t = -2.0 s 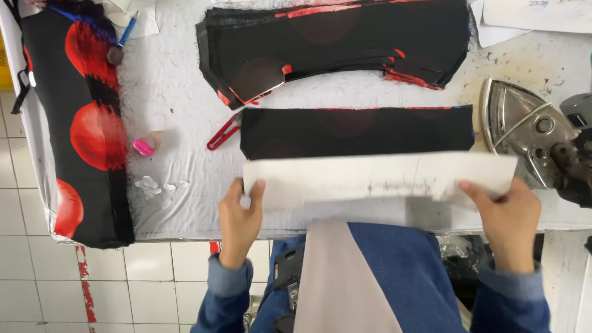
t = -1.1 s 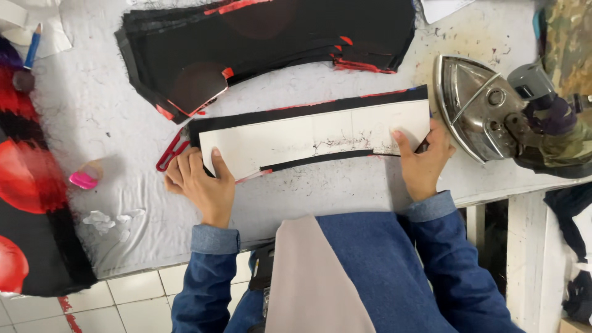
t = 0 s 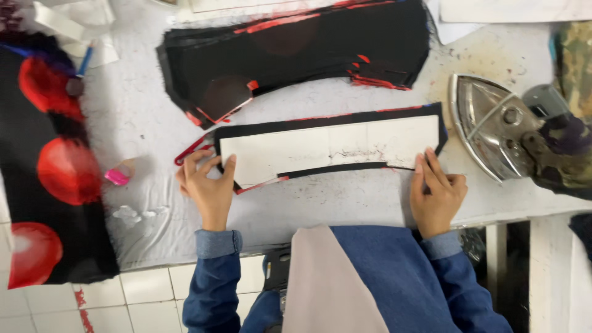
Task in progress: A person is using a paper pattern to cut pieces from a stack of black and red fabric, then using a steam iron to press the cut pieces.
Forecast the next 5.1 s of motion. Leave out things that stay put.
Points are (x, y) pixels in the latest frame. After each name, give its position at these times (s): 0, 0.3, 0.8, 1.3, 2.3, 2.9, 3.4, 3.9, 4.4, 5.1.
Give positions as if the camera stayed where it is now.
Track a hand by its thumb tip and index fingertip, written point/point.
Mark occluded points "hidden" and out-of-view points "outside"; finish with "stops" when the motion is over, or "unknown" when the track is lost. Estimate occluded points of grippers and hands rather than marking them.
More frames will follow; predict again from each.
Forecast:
red thread snips: (192, 149) (192, 149) (188, 144) (351, 202) (405, 179) (418, 193) (388, 181) (388, 179) (391, 189) (292, 201)
left hand: (233, 160)/(223, 164) (230, 156)/(224, 160) (188, 151)/(175, 146) (336, 210)/(336, 222) (284, 178)/(273, 161) (340, 165)/(345, 150) (386, 175)/(394, 154) (386, 173)/(396, 155) (385, 173)/(398, 156) (276, 187)/(278, 171)
right hand: (421, 165)/(419, 157) (420, 164)/(419, 156) (420, 167)/(419, 157) (326, 206)/(313, 185) (409, 173)/(409, 156) (435, 177)/(408, 194) (398, 172)/(382, 193) (394, 170)/(382, 191) (400, 183)/(386, 202) (296, 194)/(287, 219)

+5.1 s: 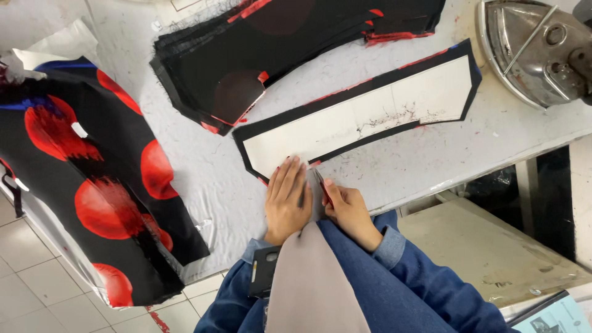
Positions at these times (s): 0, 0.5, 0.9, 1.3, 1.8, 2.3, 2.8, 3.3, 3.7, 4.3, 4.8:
red thread snips: (323, 187) (316, 187) (318, 187) (316, 184) (315, 181) (284, 200) (250, 199) stops
metal steam iron: (550, 54) (550, 54) (550, 54) (550, 54) (550, 54) (550, 54) (550, 54) (550, 54) (553, 69) (462, 134) (479, 117)
left hand: (308, 181)/(306, 165) (302, 180)/(304, 165) (302, 181)/(303, 166) (302, 181)/(302, 166) (302, 182)/(302, 167) (212, 203)/(213, 189) (341, 163)/(350, 150) (397, 131)/(392, 131) (397, 128)/(393, 131) (374, 134)/(364, 135) (359, 146)/(355, 148)
right hand: (326, 180)/(323, 206) (317, 175)/(313, 199) (317, 178)/(314, 202) (316, 172)/(315, 197) (317, 173)/(315, 195) (277, 215)/(274, 189) (426, 133)/(426, 128) (489, 84)/(496, 61) (565, 54)/(560, 44) (448, 162)/(446, 137) (471, 137)/(471, 114)

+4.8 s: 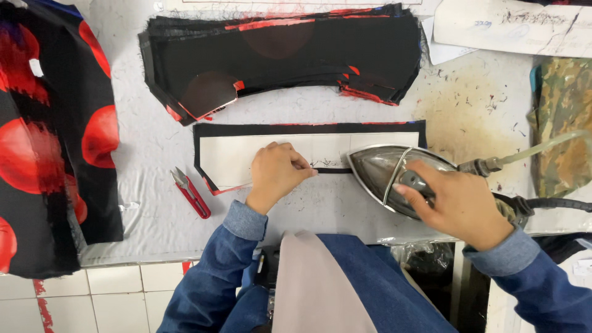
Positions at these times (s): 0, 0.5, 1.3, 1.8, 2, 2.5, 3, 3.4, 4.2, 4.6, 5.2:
white paper collar pattern: (310, 151) (310, 151) (310, 151) (310, 151) (310, 151) (310, 151) (310, 151) (310, 151) (317, 149) (345, 200) (345, 216)
black and red fabric collar piece: (310, 129) (310, 129) (310, 129) (310, 129) (310, 129) (310, 129) (310, 129) (310, 129) (312, 125) (314, 150) (285, 68)
metal steam iron: (424, 185) (397, 204) (395, 182) (364, 197) (349, 189) (334, 192) (297, 175) (388, 191) (432, 155) stops
left hand: (310, 172)/(305, 172) (308, 170)/(303, 171) (275, 173)/(274, 174) (274, 173)/(272, 173) (256, 181)/(256, 168) (257, 172)/(251, 168) (196, 170)/(205, 159) (255, 173)/(216, 150) (203, 177)/(193, 152) (220, 158)/(188, 147) (163, 110)/(143, 92)
right hand: (404, 193)/(411, 174) (365, 229)/(362, 205) (362, 197)/(372, 177) (327, 222)/(329, 199) (308, 210)/(314, 186) (298, 223)/(304, 195) (245, 196)/(258, 173) (359, 202)/(373, 179) (331, 146)/(347, 132) (383, 193)/(371, 171) (377, 81)/(386, 63)

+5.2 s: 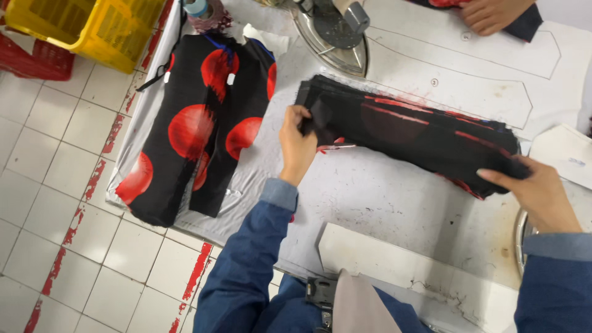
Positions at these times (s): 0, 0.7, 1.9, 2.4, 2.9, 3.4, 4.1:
black and red fabric collar piece: (412, 137) (402, 129) stops
black and red fabric collar piece: (236, 128) (241, 121) (182, 235) (223, 249) (264, 247) (258, 245) (261, 260)
red thread snips: hidden (277, 202) hidden (258, 166) stops
left hand: (308, 135)/(307, 118) (235, 130)/(214, 125) (155, 241)/(158, 240) (220, 258)/(199, 267) (270, 250)/(269, 244) (267, 251)/(267, 254) (267, 257)/(265, 262)
right hand: (481, 171)/(491, 161) (274, 178)/(269, 169) (257, 178)/(268, 152) (243, 234)/(233, 222) (284, 241)/(283, 242) (270, 249)/(266, 237) (275, 250)/(266, 244)

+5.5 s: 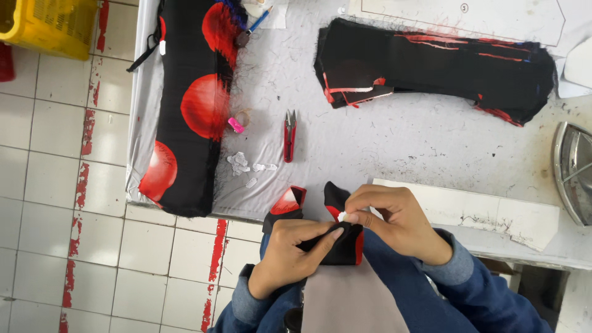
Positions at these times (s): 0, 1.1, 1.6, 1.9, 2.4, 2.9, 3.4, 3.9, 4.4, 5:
white paper collar pattern: (467, 210) (467, 210) (467, 210) (467, 210) (475, 211) (456, 209) (450, 213) (450, 213) (450, 213) (455, 215)
black and red fabric collar piece: (339, 240) (301, 269) (434, 201) (461, 134) (447, 149) (443, 149) (440, 148) (446, 150) (435, 150) (434, 151)
left hand: (339, 231)/(341, 235) (302, 265)/(304, 257) (351, 169)/(350, 169) (356, 144)/(373, 143) (358, 143)/(337, 135) (347, 153)/(332, 135) (358, 128)/(339, 128) (358, 130)/(346, 132) (338, 132)/(329, 139) (372, 190)/(356, 199)
right hand: (346, 214)/(344, 220) (317, 261)/(326, 249) (525, 202)/(521, 189) (563, 182)/(546, 170) (459, 205)/(475, 194) (451, 207)/(462, 200) (498, 174)/(518, 157) (503, 182)/(518, 165) (497, 188)/(516, 172) (521, 231)/(564, 226)

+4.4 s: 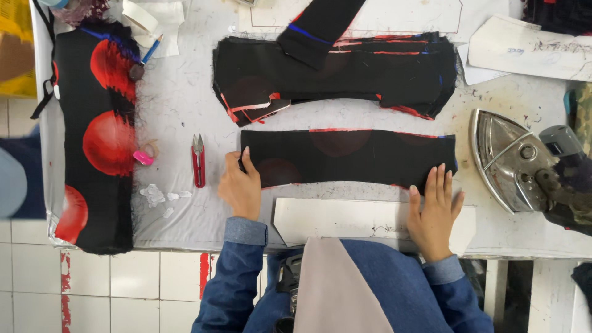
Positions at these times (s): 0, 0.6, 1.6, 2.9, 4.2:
white paper collar pattern: (373, 219) (375, 221) (358, 220) (355, 156) (344, 156)
black and red fabric collar piece: (348, 156) (347, 158) (344, 155) (345, 133) (345, 133)
left hand: (247, 151)/(241, 159) (287, 207)/(274, 217) (246, 132)/(239, 139) (253, 159)/(246, 169) (254, 159)/(246, 166)
right hand: (413, 188)/(432, 169) (444, 229)/(489, 217) (363, 190)/(344, 173) (437, 161)/(454, 164) (418, 161)/(447, 159)

